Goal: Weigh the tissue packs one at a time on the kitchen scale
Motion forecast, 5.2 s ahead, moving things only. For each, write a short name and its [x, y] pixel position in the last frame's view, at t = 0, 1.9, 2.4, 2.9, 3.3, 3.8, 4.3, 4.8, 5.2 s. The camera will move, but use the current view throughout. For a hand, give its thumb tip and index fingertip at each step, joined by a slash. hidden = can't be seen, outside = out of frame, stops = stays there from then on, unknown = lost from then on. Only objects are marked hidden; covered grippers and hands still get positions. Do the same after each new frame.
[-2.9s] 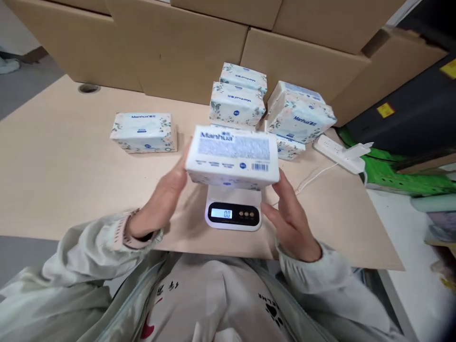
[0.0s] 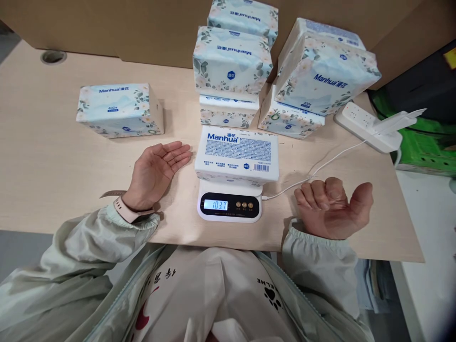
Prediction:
Manhua floral tissue pack: [237, 157] [131, 43] [139, 72] stops
Manhua floral tissue pack: [120, 110] [120, 110] [108, 113] [220, 148] [236, 155] stops
right hand: [375, 179]/[333, 204] [136, 23]/[174, 43] unknown

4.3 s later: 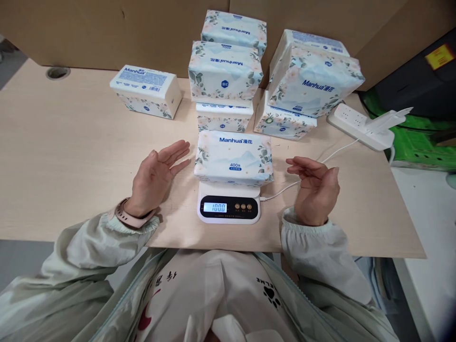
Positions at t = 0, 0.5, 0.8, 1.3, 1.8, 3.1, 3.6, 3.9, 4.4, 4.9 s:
Manhua floral tissue pack: [233, 158] [233, 158] [233, 158] [233, 158] [233, 158] [135, 123] [135, 103] stops
Manhua floral tissue pack: [225, 71] [225, 71] [225, 71] [225, 71] [225, 71] [225, 71] [225, 71] [226, 76] [231, 154] [231, 154]
left hand: [156, 143]/[187, 143] [156, 143]/[187, 144] [155, 142]/[186, 143] [155, 142]/[186, 145] [154, 141]/[185, 145] [119, 116]/[113, 101] [143, 71]/[157, 62] [181, 56]/[211, 67] [164, 174]/[177, 141] [146, 162]/[171, 144]
right hand: [340, 166]/[296, 161] [341, 166]/[296, 162] [344, 165]/[297, 164] [354, 165]/[306, 177] [358, 165]/[307, 180] unknown

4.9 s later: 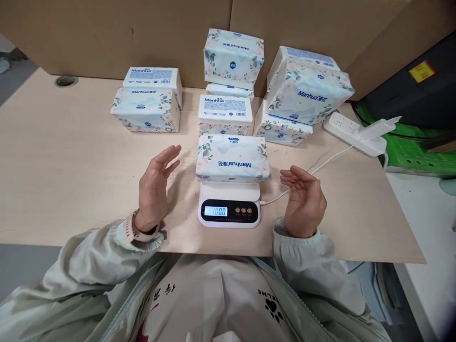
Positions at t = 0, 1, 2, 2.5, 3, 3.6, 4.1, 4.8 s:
Manhua floral tissue pack: [232, 159] [232, 159] [204, 132] [144, 61] [144, 48] stops
Manhua floral tissue pack: [225, 114] [225, 114] [225, 114] [225, 114] [221, 117] [231, 160] [235, 161] [235, 161]
left hand: [151, 166]/[175, 148] [148, 161]/[181, 153] [163, 159]/[188, 142] [109, 33]/[123, 42] [191, 96]/[208, 103] [172, 169]/[210, 148] [171, 172]/[189, 151] [167, 167]/[191, 156]
right hand: [319, 178]/[292, 171] [342, 177]/[306, 185] [242, 159]/[232, 133] unknown

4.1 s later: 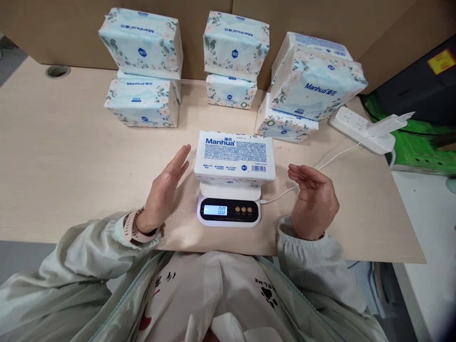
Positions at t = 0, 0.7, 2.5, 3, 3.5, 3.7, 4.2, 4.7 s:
Manhua floral tissue pack: [235, 160] [235, 160] [117, 71] [122, 71] stops
Manhua floral tissue pack: [236, 44] [236, 44] [236, 44] [231, 46] [233, 110] [233, 153] [129, 133] [129, 133]
right hand: [324, 180]/[302, 169] [325, 178]/[291, 188] [142, 79]/[154, 63] [270, 24]/[280, 29] [280, 139]/[278, 102] [274, 193]/[274, 156] [312, 183]/[295, 162] [318, 182]/[290, 165]

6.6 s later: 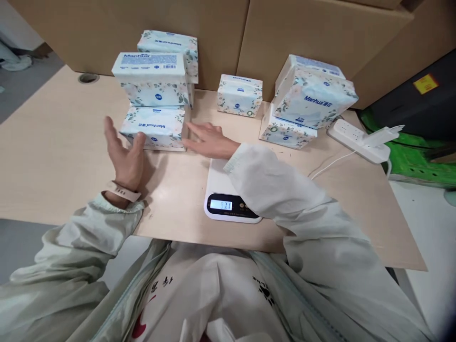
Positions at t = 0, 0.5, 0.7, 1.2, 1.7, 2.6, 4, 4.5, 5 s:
Manhua floral tissue pack: [239, 96] [238, 96] [238, 95] [245, 155] [138, 105] stops
Manhua floral tissue pack: [316, 100] [316, 100] [316, 100] [316, 100] [316, 100] [316, 100] [316, 100] [315, 100] [259, 144]

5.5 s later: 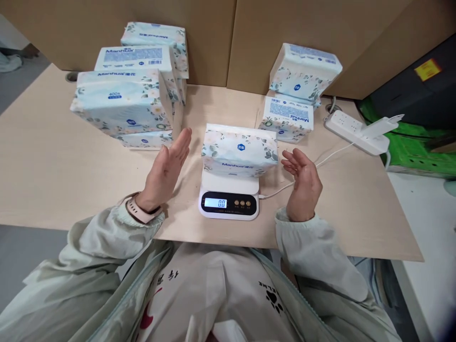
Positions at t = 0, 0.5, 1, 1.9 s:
left hand: [157, 142]/[193, 127] [149, 140]/[194, 131] [154, 139]/[197, 132] [150, 142]/[197, 139]
right hand: [304, 165]/[292, 149] [320, 164]/[291, 155] [330, 166]/[294, 158] [328, 169]/[287, 171]

